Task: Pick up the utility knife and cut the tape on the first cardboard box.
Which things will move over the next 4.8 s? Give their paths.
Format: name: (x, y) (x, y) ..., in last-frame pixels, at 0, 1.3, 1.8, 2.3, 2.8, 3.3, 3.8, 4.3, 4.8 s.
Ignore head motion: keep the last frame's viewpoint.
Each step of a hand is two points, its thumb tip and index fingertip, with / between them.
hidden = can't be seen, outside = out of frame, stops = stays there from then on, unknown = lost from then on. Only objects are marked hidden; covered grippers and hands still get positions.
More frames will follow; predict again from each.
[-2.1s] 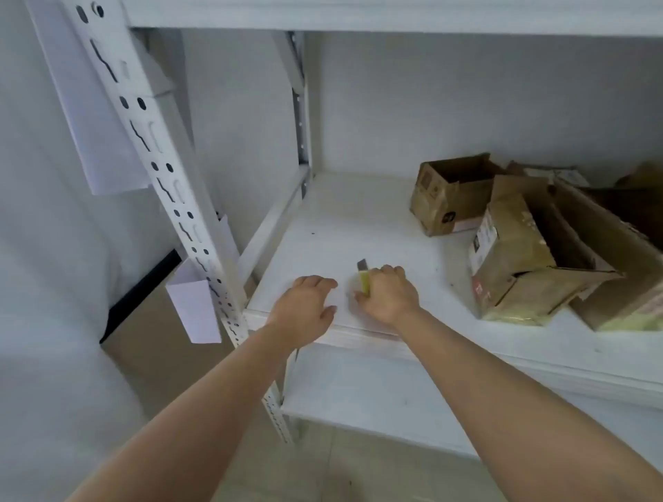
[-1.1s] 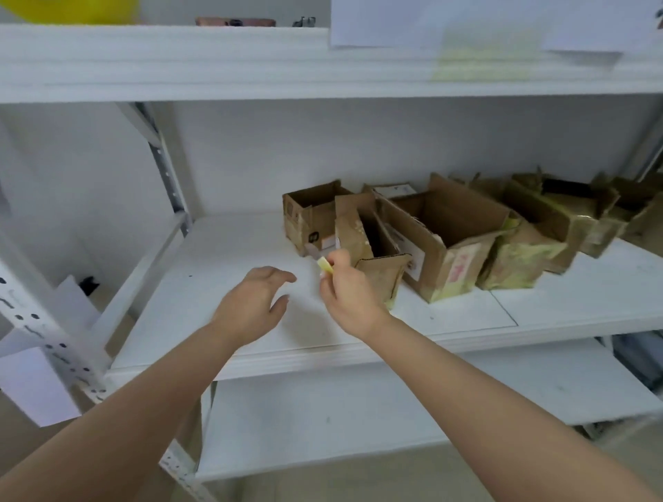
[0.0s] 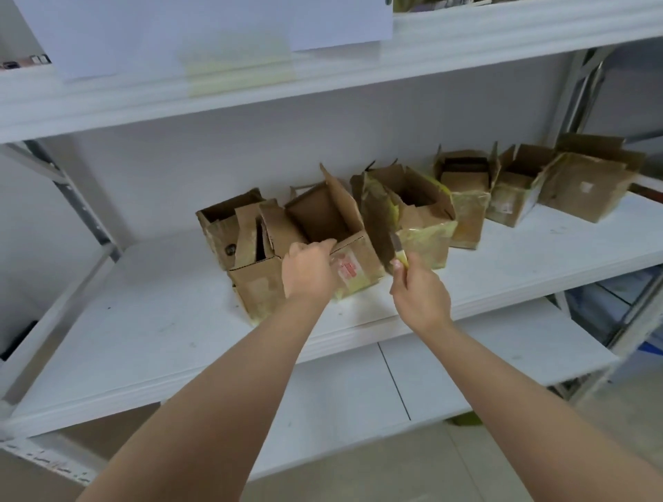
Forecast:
yellow utility knife: (400, 255) (376, 249) (357, 261) (387, 253) (403, 281) (393, 291) (389, 285) (385, 285) (376, 289)
cardboard box with red-printed tape: (329, 236) (327, 260) (294, 253) (313, 273) stops
left hand: (333, 255)/(333, 234) (270, 287)/(285, 272) (226, 262)/(239, 252) (246, 297)/(242, 268) (355, 281)/(343, 251) (345, 282)/(345, 255) (345, 281)/(345, 254) (343, 275)/(345, 255) (339, 274)/(342, 256)
right hand: (398, 259)/(399, 266) (371, 254)/(375, 260) (353, 270)/(349, 274) (379, 256)/(378, 265) (401, 288)/(392, 290) (394, 298)/(389, 294) (392, 292)/(387, 287) (385, 290)/(382, 287) (378, 291)/(374, 292)

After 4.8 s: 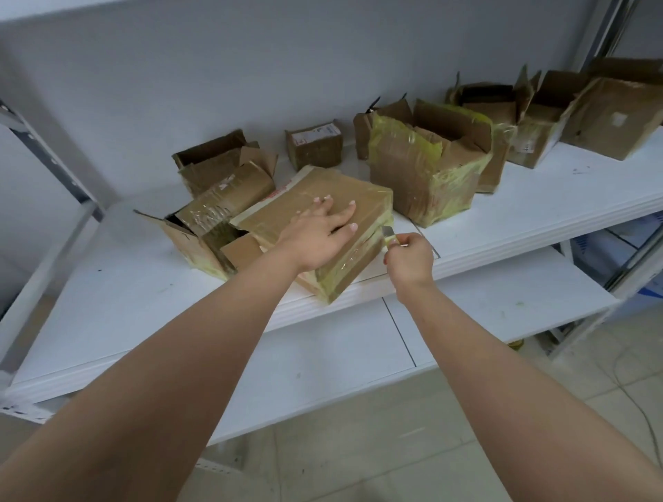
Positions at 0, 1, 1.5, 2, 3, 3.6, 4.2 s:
yellow utility knife: (391, 239) (340, 294) (424, 255) (417, 244) (407, 241) (423, 230) (408, 279)
cardboard box with red-printed tape: (316, 228) (314, 230) (326, 240) (337, 235) (342, 231) (327, 228) (342, 230)
left hand: (352, 223)/(353, 203) (355, 222)/(354, 201) (345, 254)/(354, 219) (361, 251)/(351, 217) (359, 248)/(354, 217) (377, 209)/(346, 194) (372, 227)/(358, 202)
right hand: (393, 241)/(388, 242) (350, 302)/(345, 302) (428, 261)/(423, 256) (424, 240)/(416, 250) (422, 242)/(417, 246) (427, 234)/(423, 241) (410, 281)/(408, 281)

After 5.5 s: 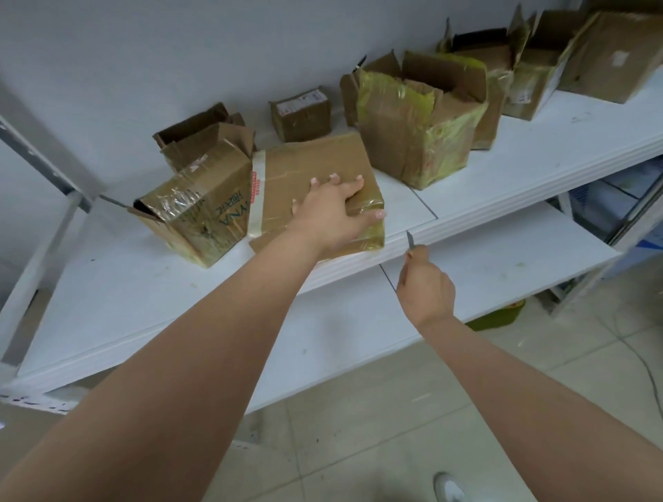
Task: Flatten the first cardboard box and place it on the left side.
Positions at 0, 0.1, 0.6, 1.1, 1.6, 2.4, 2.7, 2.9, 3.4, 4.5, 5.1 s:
yellow utility knife: (411, 243) (412, 232) (420, 203) (377, 224) (374, 228) (372, 170) (368, 163) (384, 185) (412, 235) (438, 191) (425, 215)
cardboard box with red-printed tape: (314, 195) (315, 194) (336, 194) (332, 194) (336, 194) (337, 177) (339, 171) (350, 189) (353, 202) stops
left hand: (382, 210)/(361, 174) (390, 207)/(362, 179) (331, 242)/(345, 210) (337, 246)/(315, 207) (328, 258)/(309, 220) (305, 204)/(297, 144) (307, 180)/(300, 135) (326, 191)/(322, 149) (340, 261)/(354, 217) (348, 232)/(342, 182) (359, 259)/(344, 182)
right hand: (414, 264)/(413, 257) (414, 247)/(414, 243) (411, 199)/(421, 187) (387, 234)/(373, 193) (399, 220)/(374, 192) (367, 185)/(359, 122) (379, 161)/(363, 117) (399, 162)/(376, 130) (421, 224)/(393, 197) (424, 176)/(436, 182) (401, 229)/(408, 234)

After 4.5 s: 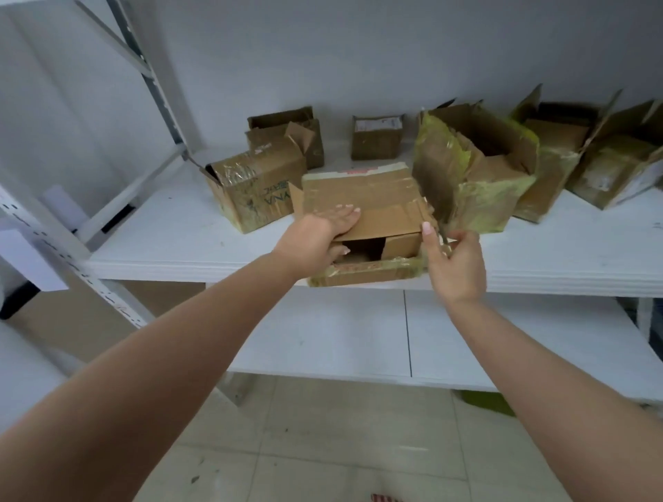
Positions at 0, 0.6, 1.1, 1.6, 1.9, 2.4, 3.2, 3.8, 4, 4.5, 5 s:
yellow utility knife: (443, 241) (425, 259) (429, 298) (428, 264) (424, 250) (436, 249) (478, 202) (420, 241) (420, 229) (383, 247) (378, 242)
cardboard box with red-printed tape: (363, 223) (360, 223) (362, 235) (360, 235) (354, 234) (341, 231) (362, 233) (358, 247) (362, 246) (357, 256) (358, 256)
left hand: (347, 247)/(358, 203) (348, 274)/(359, 204) (354, 256)/(359, 203) (349, 241)/(356, 204) (339, 257)/(348, 205) (291, 256)/(277, 183) (283, 250)/(308, 203) (333, 247)/(336, 265) (356, 271)/(335, 266) (375, 257)/(352, 221) (375, 254)/(354, 221)
right hand: (429, 223)/(449, 233) (399, 263)/(403, 270) (399, 295)/(412, 305) (380, 256)/(431, 250) (383, 264)/(423, 244) (413, 258)/(422, 249) (456, 195)/(448, 212) (407, 250)/(418, 257) (419, 234)/(422, 241) (380, 249)/(380, 221) (377, 243)/(378, 226)

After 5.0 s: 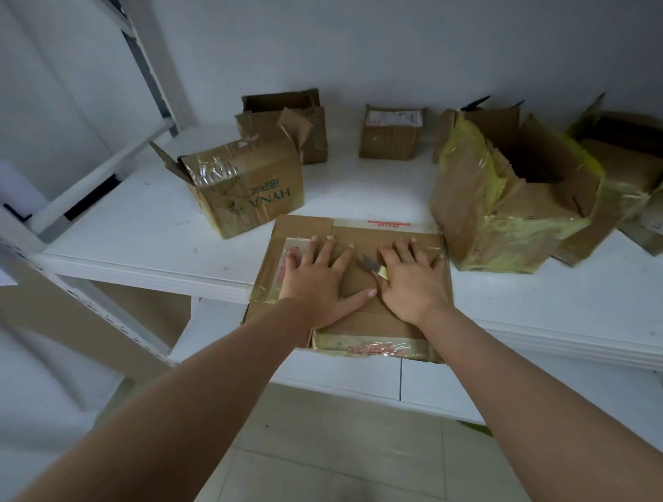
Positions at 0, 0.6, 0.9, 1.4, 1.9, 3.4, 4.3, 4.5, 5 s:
yellow utility knife: (378, 269) (364, 240) (356, 240) (352, 251) (366, 261) (145, 259) (217, 217) (202, 222) (197, 225)
cardboard box with red-printed tape: (352, 285) (327, 260) (324, 256) (319, 267) (323, 257) (85, 280) (174, 223) (173, 216) (169, 218)
left hand: (372, 289)/(352, 241) (337, 263)/(323, 215) (318, 253)/(309, 204) (321, 260)/(314, 222) (298, 253)/(281, 208) outside (121, 215)/(81, 191) (125, 209)/(91, 184) (170, 215)/(165, 191)
right hand: (376, 271)/(380, 248) (370, 241)/(367, 237) (353, 237)/(357, 203) (350, 247)/(352, 220) (369, 261)/(376, 243) (149, 264)/(152, 223) (218, 222)/(225, 212) (208, 228)/(210, 203) (202, 226)/(215, 202)

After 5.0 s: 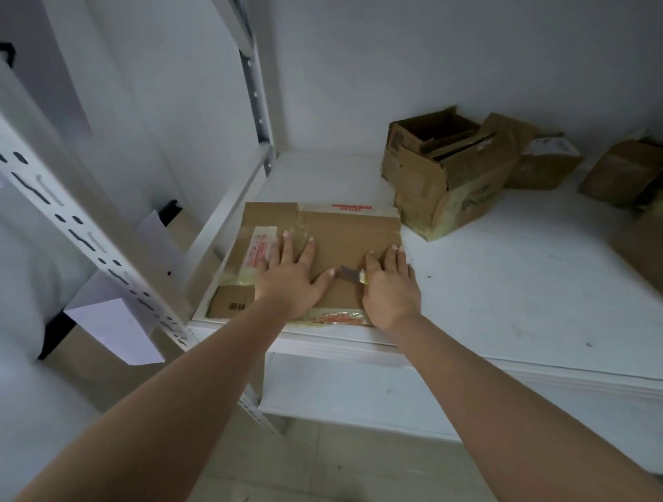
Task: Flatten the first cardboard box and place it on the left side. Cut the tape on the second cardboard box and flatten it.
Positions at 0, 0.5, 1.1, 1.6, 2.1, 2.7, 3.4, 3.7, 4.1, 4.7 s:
yellow utility knife: (357, 275) (387, 268) (492, 277) outside outside outside outside outside outside outside
cardboard box with red-printed tape: (309, 264) (310, 260) (305, 254) (321, 243) stops
cardboard box with yellow tape: (642, 238) (642, 238) (642, 238) (642, 238) (642, 238) (586, 236) (546, 215) (564, 232) (563, 233) (554, 227)
left hand: (334, 267)/(311, 235) (337, 264)/(311, 232) (413, 249)/(400, 222) (568, 269)/(559, 232) outside (581, 273)/(569, 271) (537, 199)/(518, 168) outside/(633, 177) (653, 252)/(659, 216) (657, 248)/(650, 222)
right hand: (369, 278)/(374, 247) (387, 272)/(382, 257) (496, 283)/(488, 281) outside/(658, 300) outside outside outside outside outside outside/(662, 277)

